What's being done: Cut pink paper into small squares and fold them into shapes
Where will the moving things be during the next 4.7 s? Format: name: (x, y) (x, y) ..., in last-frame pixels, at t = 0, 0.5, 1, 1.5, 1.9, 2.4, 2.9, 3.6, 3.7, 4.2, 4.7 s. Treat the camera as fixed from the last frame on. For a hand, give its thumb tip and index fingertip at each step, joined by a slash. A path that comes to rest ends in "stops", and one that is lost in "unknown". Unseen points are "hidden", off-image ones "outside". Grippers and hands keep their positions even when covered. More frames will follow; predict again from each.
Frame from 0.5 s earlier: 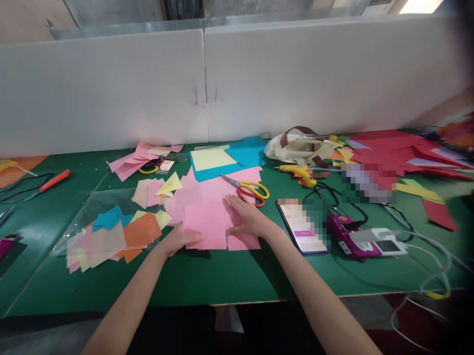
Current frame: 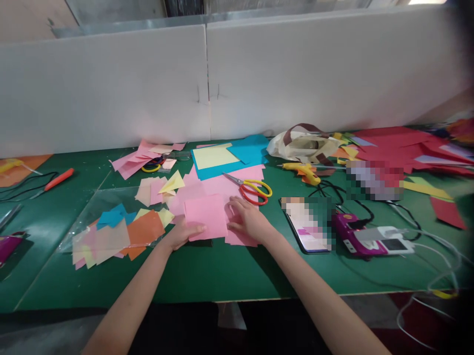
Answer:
stack of pink paper squares: (206, 217) (205, 215) (210, 211) (198, 211) (204, 214) (194, 210) (183, 212) (192, 213) stops
pink origami paper square: hidden hidden hidden hidden hidden (222, 206) (225, 199) (221, 198) (223, 197) (218, 202) (228, 226)
pink paper offcuts: (238, 233) (238, 238) (137, 227) (140, 237) stops
left hand: (208, 229)/(208, 216) (208, 225)/(208, 216) (207, 220)/(211, 221) (209, 220)/(211, 217) (211, 225)/(212, 227) (204, 213)/(207, 216) (182, 211)/(169, 186) (212, 204)/(215, 203) (211, 205)/(213, 205) (207, 209)/(205, 212) (221, 230)/(226, 225)
right hand: (227, 224)/(226, 206) (241, 246)/(234, 226) (161, 227)/(143, 214) (202, 207)/(210, 188) (221, 215)/(224, 222) (238, 210)/(238, 214) (241, 203)/(240, 205) (245, 199)/(237, 193) (235, 205)/(233, 199) (231, 209)/(233, 205) (243, 230)/(237, 230)

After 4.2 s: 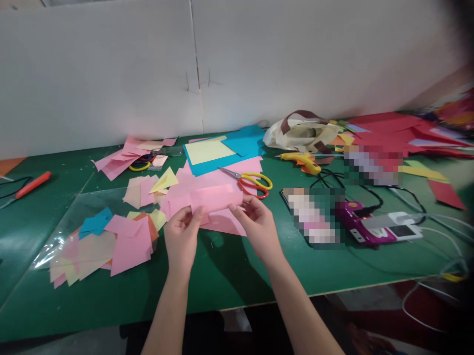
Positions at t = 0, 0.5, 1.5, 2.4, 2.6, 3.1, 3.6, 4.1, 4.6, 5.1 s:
pink origami paper square: (216, 198) (228, 224) (222, 216) (221, 220) (221, 221) (220, 220) (221, 220) (222, 220) (223, 220) (226, 219)
left hand: (204, 208)/(202, 211) (221, 229)/(226, 224) (234, 248)/(228, 223) (236, 254)/(229, 226) (235, 253)/(229, 226) (234, 257)/(228, 228) (228, 254)/(224, 227) (236, 257)/(223, 228) (241, 257)/(223, 228) (251, 262)/(225, 228)
right hand: (231, 206)/(234, 201) (245, 227)/(239, 228) (231, 216)/(232, 218) (231, 216)/(229, 211) (231, 216)/(229, 212) (231, 215)/(229, 211) (232, 215)/(229, 212) (234, 214)/(232, 214) (233, 214)/(234, 213) (234, 224)/(238, 211)

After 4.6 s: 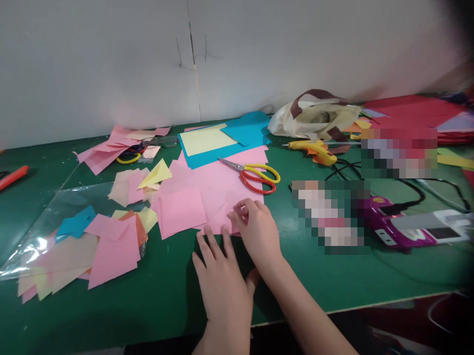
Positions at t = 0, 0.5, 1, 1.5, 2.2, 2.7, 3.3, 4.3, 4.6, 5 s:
pink origami paper square: (222, 219) (226, 219) (230, 221) (232, 219) (228, 215) (225, 208) (239, 206) (212, 217) (215, 214) (223, 215)
left hand: (244, 263)/(222, 228) (256, 269)/(225, 228) (259, 268)/(240, 227) (247, 254)/(224, 224) (226, 224)/(226, 239) (224, 218)/(221, 240) (235, 226)/(216, 210) (202, 209)/(202, 195) (192, 210)/(196, 193) (224, 234)/(222, 192)
right hand: (234, 212)/(235, 210) (235, 224)/(240, 209) (265, 231)/(248, 211) (249, 239)/(240, 207) (235, 212)/(240, 198) (243, 203)/(246, 219) (238, 211)/(248, 226) (243, 240)/(220, 228) (237, 231)/(227, 230) (236, 226)/(236, 235)

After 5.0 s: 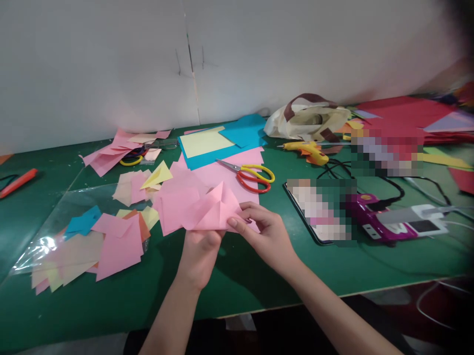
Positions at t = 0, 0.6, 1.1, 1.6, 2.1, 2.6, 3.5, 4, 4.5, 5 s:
pink origami paper square: (218, 210) (218, 211) (222, 213) (226, 216) (229, 210) (241, 213) (242, 195) (236, 200) (235, 201) (226, 209)
left hand: (217, 224)/(217, 190) (226, 213)/(220, 207) (224, 212)/(224, 212) (221, 210)/(222, 210) (207, 208)/(203, 208) (227, 225)/(225, 221) (225, 216)/(229, 215) (226, 216)/(227, 215) (226, 217)/(227, 225) (230, 217)/(230, 223)
right hand: (230, 220)/(230, 229) (233, 216)/(238, 231) (233, 216)/(237, 203) (240, 208)/(239, 218) (245, 202)/(244, 213) (252, 198)/(253, 195) (225, 217)/(228, 226) (225, 216)/(230, 226) (247, 200)/(243, 210) (227, 216)/(232, 227)

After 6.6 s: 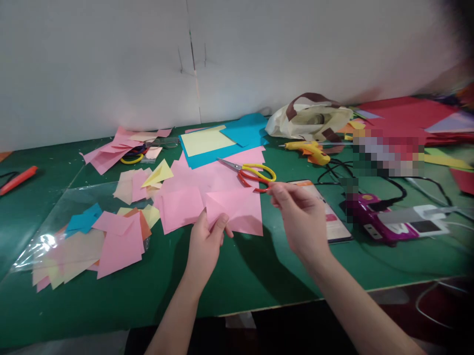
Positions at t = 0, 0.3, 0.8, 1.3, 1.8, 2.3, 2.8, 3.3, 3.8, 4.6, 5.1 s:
pink origami paper square: (224, 205) (231, 208) (228, 209) (234, 210) (224, 214) (231, 206) (228, 206) (224, 205) (225, 203) (231, 213) (231, 218)
left hand: (226, 212)/(227, 215) (232, 222)/(232, 215) (227, 220)/(226, 218) (221, 222)/(220, 202) (215, 208)/(217, 206) (222, 210)/(221, 197) (231, 218)/(225, 209) (228, 214)/(225, 215) (227, 213)/(225, 213) (226, 218)/(233, 218) (226, 224)/(230, 222)
right hand: (277, 184)/(272, 187) (238, 216)/(239, 184) (233, 219)/(236, 192) (245, 214)/(239, 219) (244, 217)/(231, 221) (244, 213)/(237, 211) (245, 221)/(230, 215) (236, 217)/(234, 217) (234, 215)/(239, 190) (237, 219)/(243, 183) (234, 223)/(233, 218)

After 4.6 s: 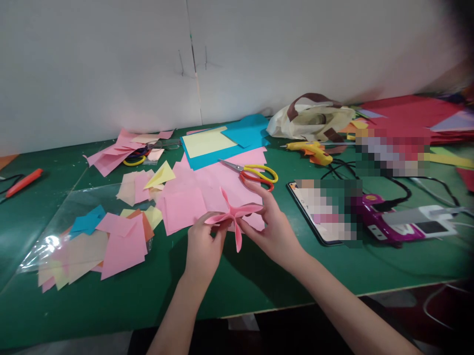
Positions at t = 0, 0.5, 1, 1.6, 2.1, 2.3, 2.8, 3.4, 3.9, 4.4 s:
pink origami paper square: (233, 214) (233, 219) (226, 212) (224, 201) (219, 192) (219, 191) (219, 190) (217, 191) (220, 188) (224, 190)
left hand: (229, 220)/(235, 220) (228, 225)/(233, 224) (226, 215)/(223, 213) (230, 210)/(226, 198) (220, 195)/(221, 201) (220, 194)/(224, 203) (223, 199)/(227, 193) (217, 201)/(220, 198) (220, 199)/(218, 194) (219, 197)/(219, 195)
right hand: (240, 220)/(245, 184) (237, 224)/(235, 219) (229, 218)/(227, 216) (226, 203)/(225, 198) (222, 196)/(224, 199) (221, 196)/(223, 200) (223, 191)/(227, 195) (224, 201)/(221, 195) (224, 198)/(226, 193) (224, 201)/(225, 193)

